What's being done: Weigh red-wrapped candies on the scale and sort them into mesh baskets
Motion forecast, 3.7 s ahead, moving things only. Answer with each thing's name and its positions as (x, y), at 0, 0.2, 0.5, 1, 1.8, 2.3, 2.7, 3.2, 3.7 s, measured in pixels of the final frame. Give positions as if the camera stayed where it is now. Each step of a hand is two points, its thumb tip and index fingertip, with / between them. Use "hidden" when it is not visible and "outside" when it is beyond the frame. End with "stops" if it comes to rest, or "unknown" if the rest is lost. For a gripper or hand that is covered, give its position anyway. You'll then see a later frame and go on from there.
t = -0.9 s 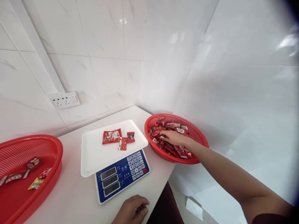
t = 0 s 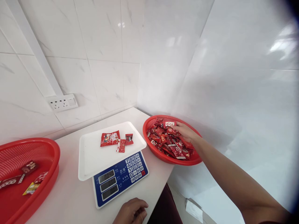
small orange-red candy: hidden hidden (164, 134) (166, 132) (105, 152) stops
right hand: (169, 127)/(168, 124) (168, 128)/(167, 129) (161, 134)/(163, 135) (166, 131)/(163, 128) (127, 134)/(122, 128) (154, 144)/(149, 141) (155, 141)/(152, 140) (160, 134)/(156, 135) (156, 138)/(151, 132)

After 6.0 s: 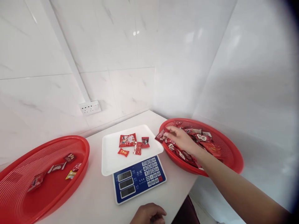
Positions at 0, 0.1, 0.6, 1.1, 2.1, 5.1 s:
long dark red candy: (160, 135) (157, 154) (154, 205) (141, 183) hidden (125, 158)
left hand: (164, 221)/(166, 211) (163, 222)/(163, 202) (158, 212)/outside (146, 185)/(145, 189) (146, 146)/(146, 141) unknown
right hand: (165, 133)/(163, 134) (159, 153)/(156, 156) (156, 199)/(160, 210) (157, 195)/(152, 198) (151, 204)/(148, 206) (153, 206)/(150, 208)

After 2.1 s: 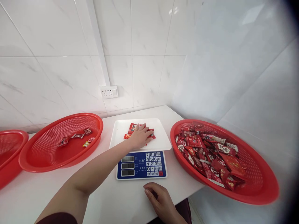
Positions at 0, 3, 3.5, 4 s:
red mesh basket: (63, 141) hidden outside outside
red mesh basket: (9, 154) hidden (70, 145) (74, 137)

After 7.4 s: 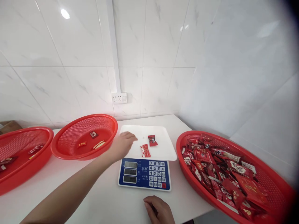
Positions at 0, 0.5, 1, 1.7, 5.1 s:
small red and black candy: (152, 140) (152, 140) (152, 140) (128, 130) (89, 141)
red candy with white patterned edge: (145, 151) (136, 137) (110, 136) stops
left hand: (130, 142)/(138, 141) (132, 139)/(136, 135) (131, 135)/(140, 132) (126, 133)/(131, 132) unknown
right hand: (147, 203)/(143, 203) (148, 204)/(144, 203) (147, 204)/(143, 204) (146, 204)/(143, 203) (194, 140)/(191, 132)

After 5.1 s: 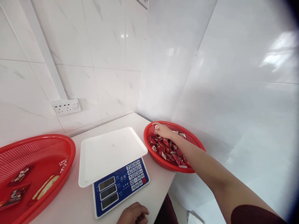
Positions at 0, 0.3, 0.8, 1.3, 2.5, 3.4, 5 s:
dark red candy with white label: (156, 128) (142, 131) (126, 137) (126, 137) (109, 147) (103, 151) (103, 151)
red candy with round white logo: hidden hidden (152, 140) (155, 133) hidden (117, 157) (117, 157)
slim red candy with white label: hidden hidden hidden (152, 127) hidden (118, 143) (119, 144)
right hand: (155, 132)/(151, 126) (138, 133)/(137, 130) (149, 139)/(147, 137) (151, 130)/(151, 130) (108, 160)/(105, 147) (119, 147)/(114, 140) (157, 133)/(156, 134)

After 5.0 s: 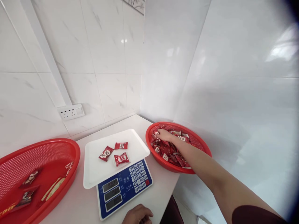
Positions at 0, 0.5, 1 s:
pair of red and white candies: (157, 133) (162, 132) (144, 130)
right hand: (158, 134)/(157, 135) (160, 127)/(162, 131) (143, 124)/(143, 129)

